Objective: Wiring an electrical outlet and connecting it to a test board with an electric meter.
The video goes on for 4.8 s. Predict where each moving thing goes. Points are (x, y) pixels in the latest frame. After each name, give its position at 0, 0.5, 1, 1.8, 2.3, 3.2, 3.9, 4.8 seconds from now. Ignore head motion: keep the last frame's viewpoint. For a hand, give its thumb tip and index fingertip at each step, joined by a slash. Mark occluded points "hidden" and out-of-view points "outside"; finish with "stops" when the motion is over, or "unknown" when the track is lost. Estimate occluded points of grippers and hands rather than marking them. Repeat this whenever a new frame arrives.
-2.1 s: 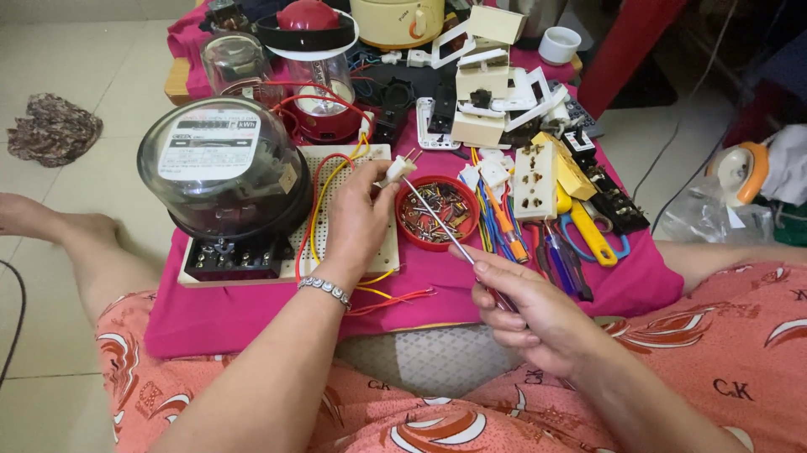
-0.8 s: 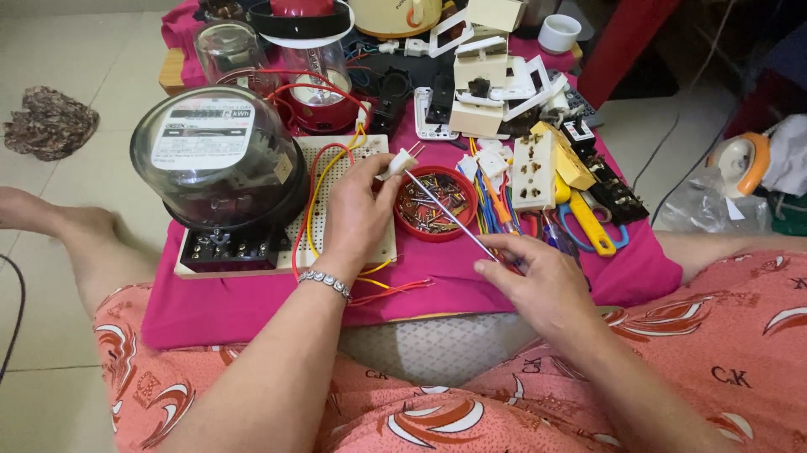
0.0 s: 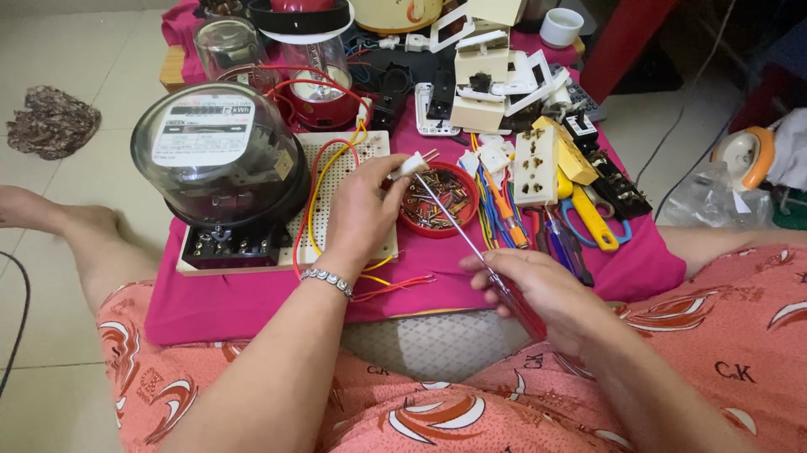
white two-pin plug: (412, 166) (420, 171) (419, 169) (417, 172) (418, 174) (425, 178) (426, 179) (419, 172)
long red-handled screwdriver: (484, 263) (485, 269) (486, 269) (484, 270) (488, 265) (490, 277) (496, 282) (490, 275)
left hand: (403, 183)/(409, 160) (410, 187)/(414, 165) (411, 188)/(413, 166) (407, 189)/(408, 168) (411, 194)/(408, 175) (420, 196)/(417, 178) stops
right hand: (487, 256)/(465, 264) (473, 267)/(470, 266) (470, 249)/(464, 256) (460, 245)/(462, 237) (460, 238)/(464, 233) (461, 231)/(455, 234) (459, 237)/(457, 234) (456, 230)/(453, 225)

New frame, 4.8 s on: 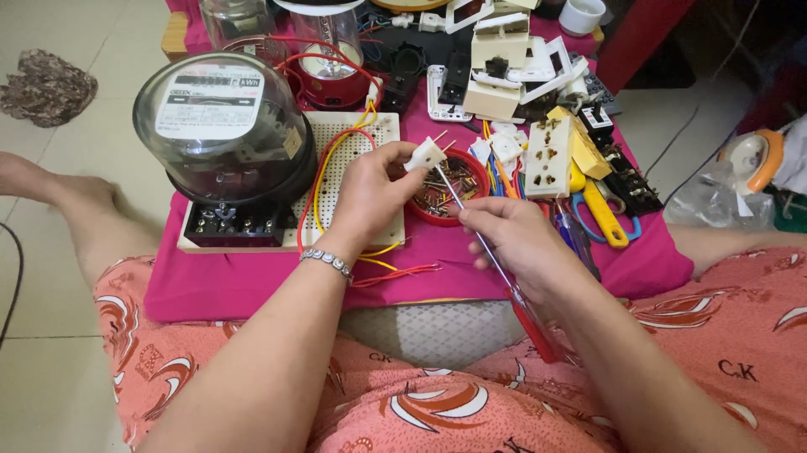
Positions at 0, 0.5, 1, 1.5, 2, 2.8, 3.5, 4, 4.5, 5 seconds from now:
white two-pin plug: (427, 155) (428, 157) (431, 159) (430, 163) (437, 173) (445, 175) (447, 173) (445, 176) (447, 178) (447, 185)
long red-handled screwdriver: (496, 263) (489, 261) (487, 264) (479, 272) (470, 282) (474, 283) (474, 285) (475, 287) (506, 286) (515, 286)
left hand: (425, 178)/(423, 156) (428, 179)/(424, 163) (427, 182)/(426, 164) (425, 183)/(425, 166) (425, 193)/(429, 175) (436, 194)/(445, 170) (435, 191)/(443, 167) (433, 191)/(443, 168) (431, 195)/(445, 169) (427, 184)/(444, 175)
right hand: (463, 215)/(460, 211) (454, 207)/(451, 206) (457, 205)/(446, 210) (451, 205)/(445, 210) (446, 224)/(444, 224) (456, 217)/(442, 226) (456, 220)/(451, 224) (458, 216)/(446, 228) (463, 215)/(464, 223) (471, 209)/(468, 222)

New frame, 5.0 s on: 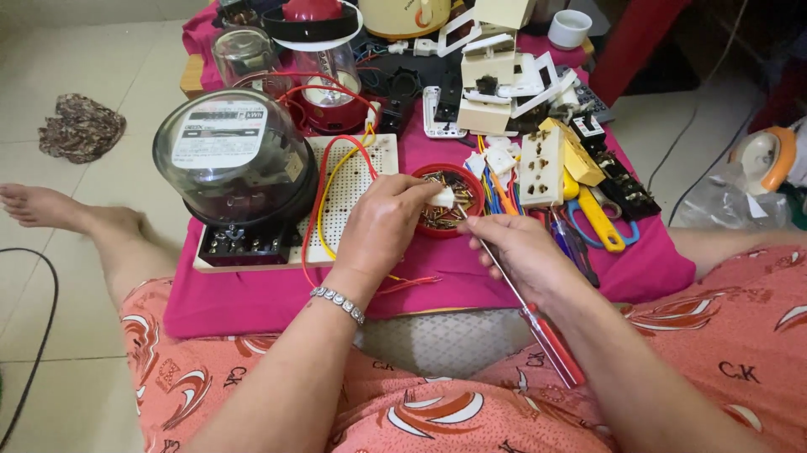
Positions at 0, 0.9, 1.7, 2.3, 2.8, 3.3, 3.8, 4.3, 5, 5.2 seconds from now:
white two-pin plug: (443, 198) (434, 188) (438, 201) (435, 196) (435, 196) (430, 198) (435, 195) (426, 179) (447, 189) (445, 192)
long red-handled screwdriver: (516, 293) (506, 287) (505, 292) (501, 289) (502, 288) (502, 285) (502, 282) (500, 275) (496, 236) (496, 232)
left hand: (422, 198)/(439, 188) (425, 204)/(428, 184) (424, 207)/(425, 200) (424, 209)/(430, 192) (425, 210)/(429, 194) (417, 211)/(426, 176) (430, 214)/(440, 183) (425, 196)/(425, 180) (437, 212)/(443, 180) (435, 213)/(441, 183)
right hand: (468, 219)/(466, 232) (472, 218)/(466, 223) (465, 228)/(460, 219) (462, 232)/(454, 212) (464, 233)/(457, 210) (467, 228)/(466, 208) (470, 225)/(465, 209) (472, 222)/(465, 210) (442, 198)/(454, 195) (439, 207)/(450, 187)

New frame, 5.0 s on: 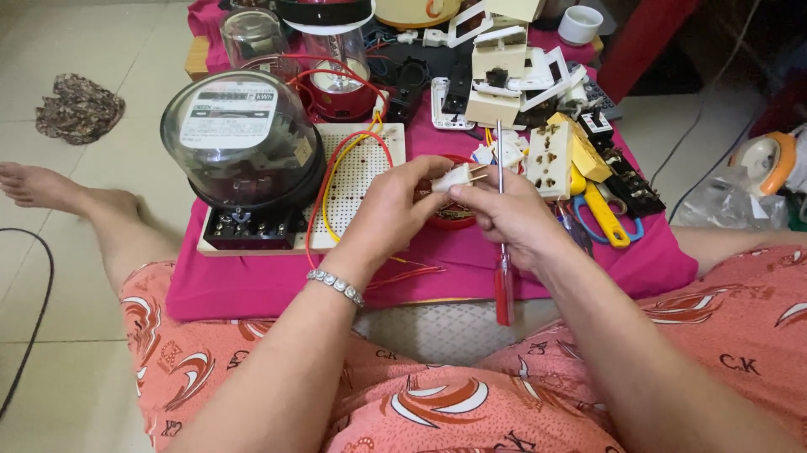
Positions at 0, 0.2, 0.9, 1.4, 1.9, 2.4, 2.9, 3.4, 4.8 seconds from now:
white two-pin plug: (454, 177) (451, 181) (437, 169) (421, 163) (418, 164) (419, 165) (420, 165) (419, 165) (429, 169)
long red-handled screwdriver: (502, 226) (498, 223) (499, 244) (479, 265) (495, 254) (487, 256) (484, 253) (486, 252) (491, 259)
left hand: (443, 201)/(450, 169) (441, 202)/(447, 172) (431, 185)/(433, 168) (412, 177)/(416, 164) (411, 174)/(410, 161) (416, 178)/(414, 165) (417, 178)/(414, 163) (416, 178)/(414, 163) (424, 184)/(422, 167)
right hand: (448, 187)/(461, 184) (445, 196)/(456, 177) (487, 168)/(455, 206) (479, 285)/(471, 276) (491, 262)/(484, 251) (487, 261)/(479, 251) (489, 256)/(468, 255) (490, 257)/(479, 255) (473, 253)/(474, 253)

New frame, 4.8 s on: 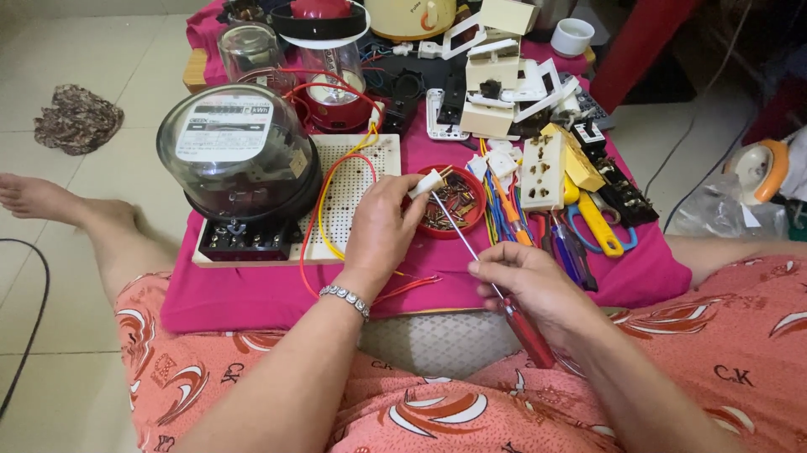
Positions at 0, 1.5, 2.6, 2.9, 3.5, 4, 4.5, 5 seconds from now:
white two-pin plug: (429, 184) (417, 163) (429, 172) (430, 173) (430, 174) (433, 176) stops
long red-handled screwdriver: (490, 278) (490, 214) (488, 269) stops
small orange tester screwdriver: (511, 211) hidden (512, 201) (509, 185) (463, 211) (478, 228) (463, 216) (466, 215)
left hand: (424, 199)/(422, 181) (418, 182)/(410, 163) (425, 189)/(422, 174) (427, 192)/(424, 178) (428, 193)/(427, 184) (430, 195)/(429, 179) stops
right hand: (473, 267)/(473, 266) (481, 192)/(474, 203) (511, 225)/(521, 215) (511, 205)/(513, 191) (469, 221)/(460, 209) (472, 212)/(459, 212) (468, 224)/(461, 216) (464, 229)/(466, 210)

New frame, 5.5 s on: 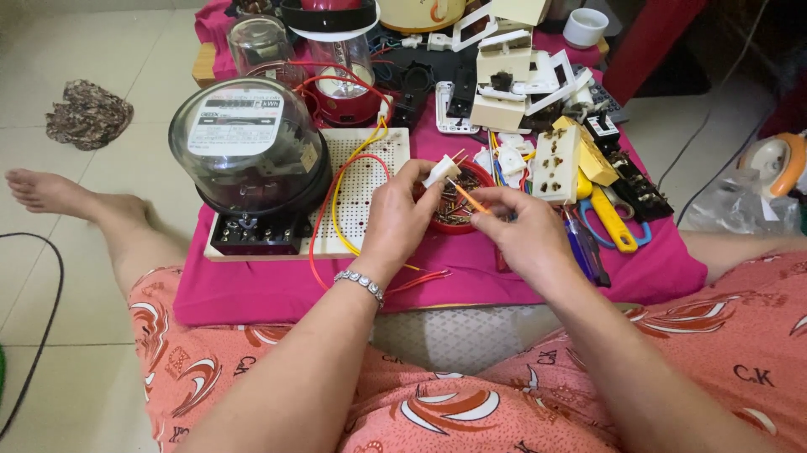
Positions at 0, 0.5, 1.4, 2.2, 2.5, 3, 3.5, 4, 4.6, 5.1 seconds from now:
small orange tester screwdriver: (478, 205) (475, 207) (488, 168) (496, 174) (496, 175) (521, 176) (549, 170) (511, 174) (543, 168) (524, 149)
white plug cover half: hidden hidden hidden hidden hidden (474, 181) (502, 166) (480, 183) (497, 181) (488, 161)
right hand: (474, 223)/(471, 200) (485, 220)/(481, 208) (443, 166)/(463, 174) (451, 179)/(465, 172) (455, 182)/(466, 172) (485, 182)/(488, 161) (512, 176)/(523, 151) (488, 196)/(485, 167) (510, 179)/(517, 163) (502, 161)/(504, 145)

